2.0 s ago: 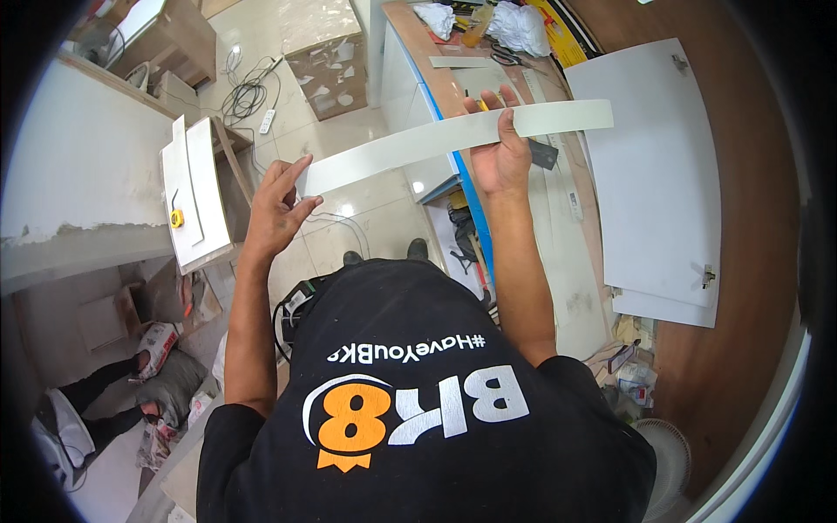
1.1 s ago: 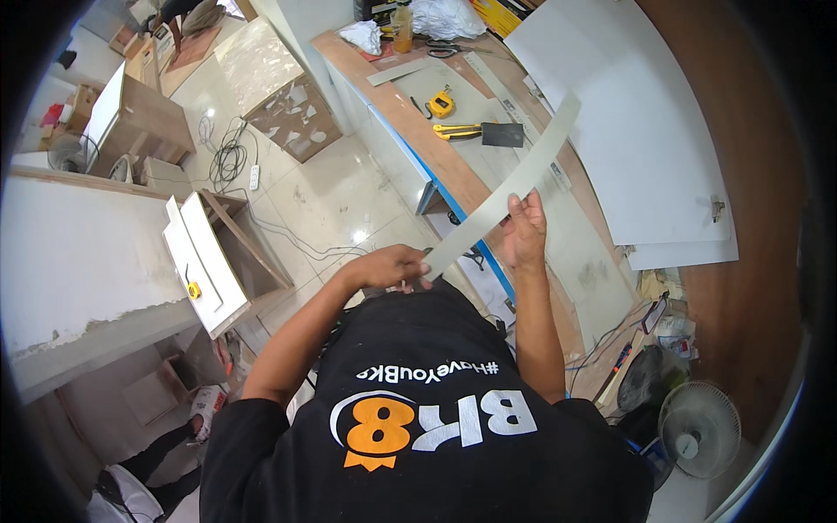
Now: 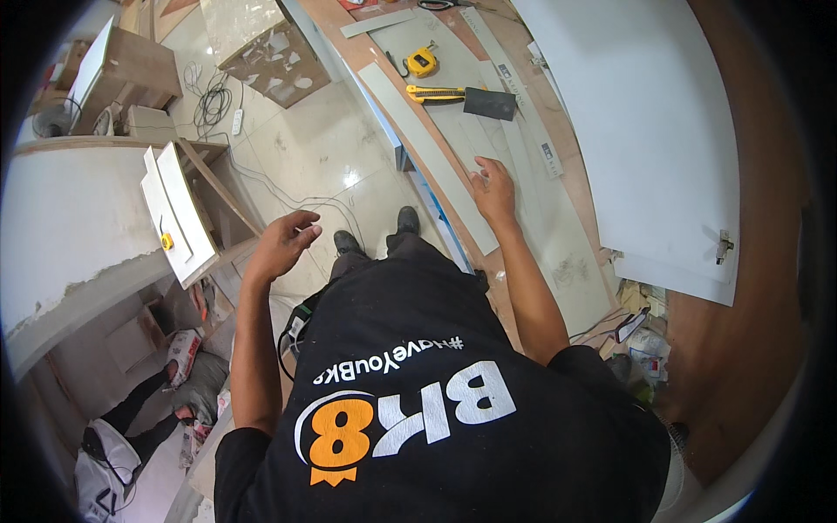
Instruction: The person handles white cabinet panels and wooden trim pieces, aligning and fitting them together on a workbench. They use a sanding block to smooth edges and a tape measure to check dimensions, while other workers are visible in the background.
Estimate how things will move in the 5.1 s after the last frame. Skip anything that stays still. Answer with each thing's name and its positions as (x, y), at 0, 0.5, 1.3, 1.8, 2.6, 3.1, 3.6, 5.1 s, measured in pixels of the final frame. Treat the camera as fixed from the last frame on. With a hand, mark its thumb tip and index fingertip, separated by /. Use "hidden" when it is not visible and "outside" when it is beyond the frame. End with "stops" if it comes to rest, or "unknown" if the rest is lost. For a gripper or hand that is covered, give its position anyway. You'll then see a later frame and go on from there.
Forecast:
long white laminate strip: (432, 153) (422, 142) (363, 106) (237, 56) (78, 152) (70, 165) (164, 137) (383, 83)
left hand: (320, 229)/(315, 219) (411, 192)/(400, 188) (354, 124)/(361, 104) (186, 200)/(188, 189) (79, 337)/(72, 340) (78, 355)/(72, 358) (160, 301)/(157, 305) (325, 251)/(324, 254)
right hand: (472, 177)/(478, 160) (465, 214)/(482, 191) (402, 122)/(402, 114) (248, 11)/outside (100, 36)/(107, 24) (86, 52)/(91, 40) (182, 23)/(187, 16) (412, 126)/(406, 111)

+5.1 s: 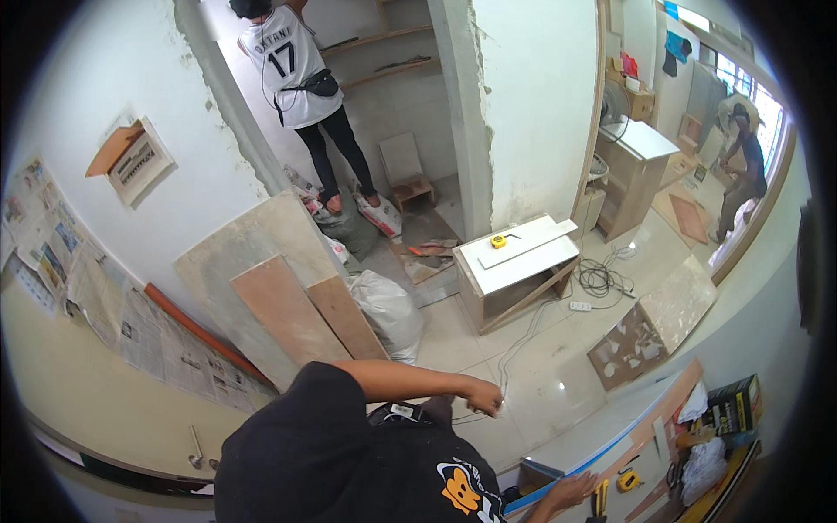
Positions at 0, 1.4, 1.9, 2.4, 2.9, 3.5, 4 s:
left hand: (493, 419)/(488, 415) (362, 316)/(358, 316) (366, 307)/(368, 309) (380, 299)/(381, 301) (402, 285)/(405, 289) (403, 220)/(406, 218) (369, 216)/(368, 219)
right hand: (578, 479)/(590, 474) (516, 327)/(515, 326) (526, 175)/(524, 174) (504, 181)/(501, 181) (483, 80)/(491, 69) (424, 145)/(429, 143) (416, 158)/(421, 158)

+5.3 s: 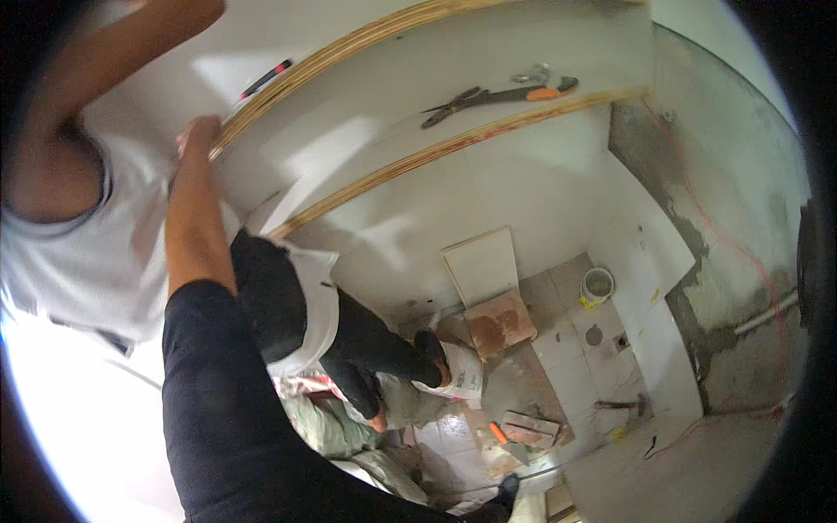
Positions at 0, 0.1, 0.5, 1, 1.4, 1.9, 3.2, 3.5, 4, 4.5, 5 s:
left hand: (213, 129)/(209, 131) (216, 134)/(214, 131) (233, 134)/(231, 134) (277, 129)/(275, 128) (358, 162)/(358, 155) (595, 481)/(598, 477) unknown
right hand: (518, 468)/(538, 442) (516, 469)/(537, 445) (514, 485)/(543, 461) outside unknown

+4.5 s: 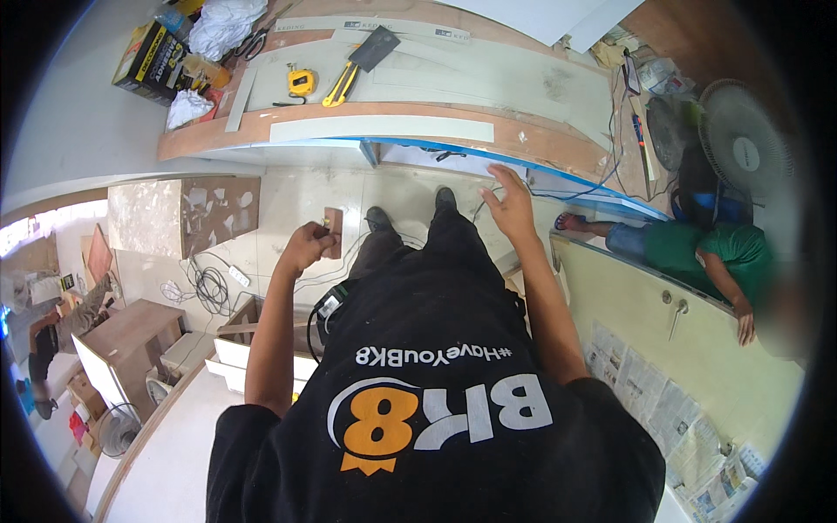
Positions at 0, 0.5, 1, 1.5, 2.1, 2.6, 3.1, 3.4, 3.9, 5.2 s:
long white laminate strip: (382, 127) (375, 129) (373, 129) (369, 131) (363, 130) (326, 132) (289, 127) (292, 119) (285, 129) (303, 143)
small wooden hand plane: (333, 233) (373, 203) (450, 95) (480, 55) (481, 53) (406, 202) (394, 254) (401, 253) (402, 227) (361, 159)
left hand: (337, 238)/(328, 238) (382, 209)/(369, 213) (463, 103)/(437, 109) (481, 72)/(471, 63) (486, 66)/(468, 59) (426, 201)/(403, 213) (413, 258)/(396, 265) (414, 258)/(400, 265) (407, 229)/(408, 229) (361, 163)/(344, 165)
right hand: (483, 191)/(490, 169) (468, 151)/(464, 124) (470, 150)/(460, 121) (472, 144)/(462, 123) (468, 143)/(463, 129) (395, 137)/(382, 112) (356, 131)/(342, 109) (354, 126)/(340, 104) (345, 112)/(330, 110) (331, 128)/(311, 131)

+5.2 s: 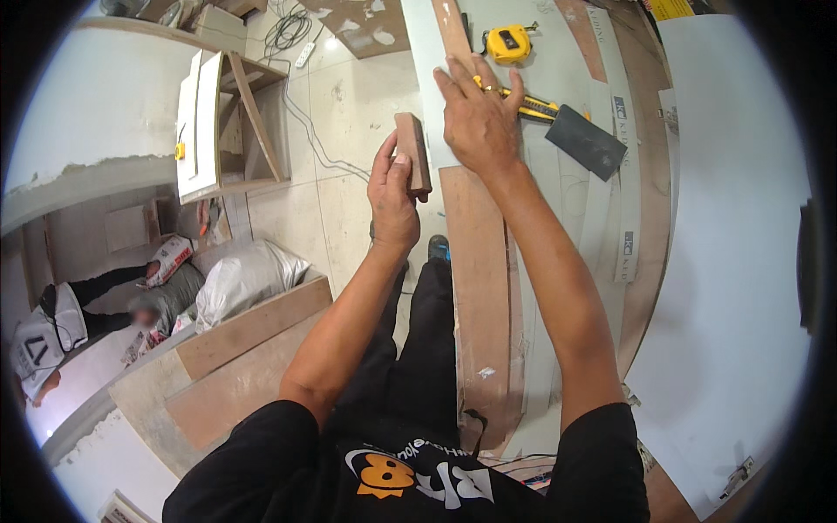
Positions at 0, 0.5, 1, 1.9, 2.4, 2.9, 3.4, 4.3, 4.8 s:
long white laminate strip: (430, 72) (433, 80) (433, 79) (435, 67) (442, 57) (432, 87) (433, 83) (423, 64) (426, 62)
small wooden hand plane: (413, 154) (427, 185) (430, 178) (425, 117) (414, 102) (421, 165) (432, 137) (395, 70) (387, 30)
left hand: (402, 156)/(403, 133) (424, 191)/(413, 165) (430, 185)/(413, 158) (421, 119)/(410, 101) (407, 104)/(402, 86) (419, 174)/(406, 149) (430, 146)/(415, 125) (382, 69)/(386, 58) (372, 31)/(378, 20)
right hand: (452, 102)/(441, 76) (447, 77)/(438, 49) (449, 81)/(439, 55) (454, 86)/(437, 54) (448, 29)/(436, 10) (436, 68)/(422, 48) (436, 74)/(417, 50) (428, 125)/(430, 84) (424, 124)/(420, 93)

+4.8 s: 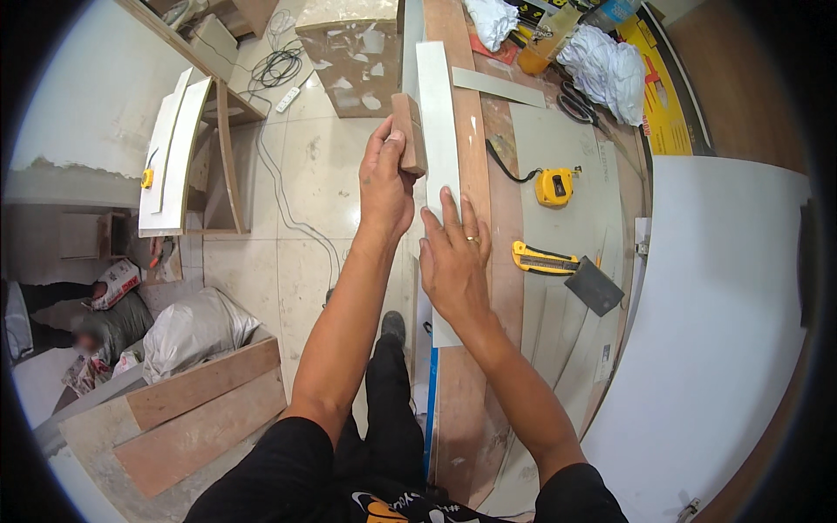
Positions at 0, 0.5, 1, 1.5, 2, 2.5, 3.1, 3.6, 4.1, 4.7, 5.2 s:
long white laminate strip: (441, 180) (441, 206) (437, 214) (438, 191) (437, 190) (443, 202) (439, 204) (442, 205) (441, 202) (437, 194) (441, 201)
small wooden hand plane: (409, 133) (400, 257) (420, 259) (416, 212) (417, 113) (410, 143) (252, 232) (399, 193) (414, 156) (411, 90) (372, 101)
left hand: (397, 134)/(400, 116) (398, 264)/(386, 241) (423, 269)/(406, 241) (416, 221)/(402, 197) (416, 110)/(410, 100) (400, 144)/(403, 130) (239, 226)/(248, 217) (396, 197)/(392, 177) (413, 156)/(404, 140) (409, 84)/(403, 80) (364, 91)/(372, 92)
right hand: (427, 245)/(429, 213) (446, 188)/(439, 156) (443, 188)/(440, 153) (446, 193)/(438, 156) (449, 192)/(440, 157) (447, 130)/(438, 108) (443, 128)/(435, 98) stops

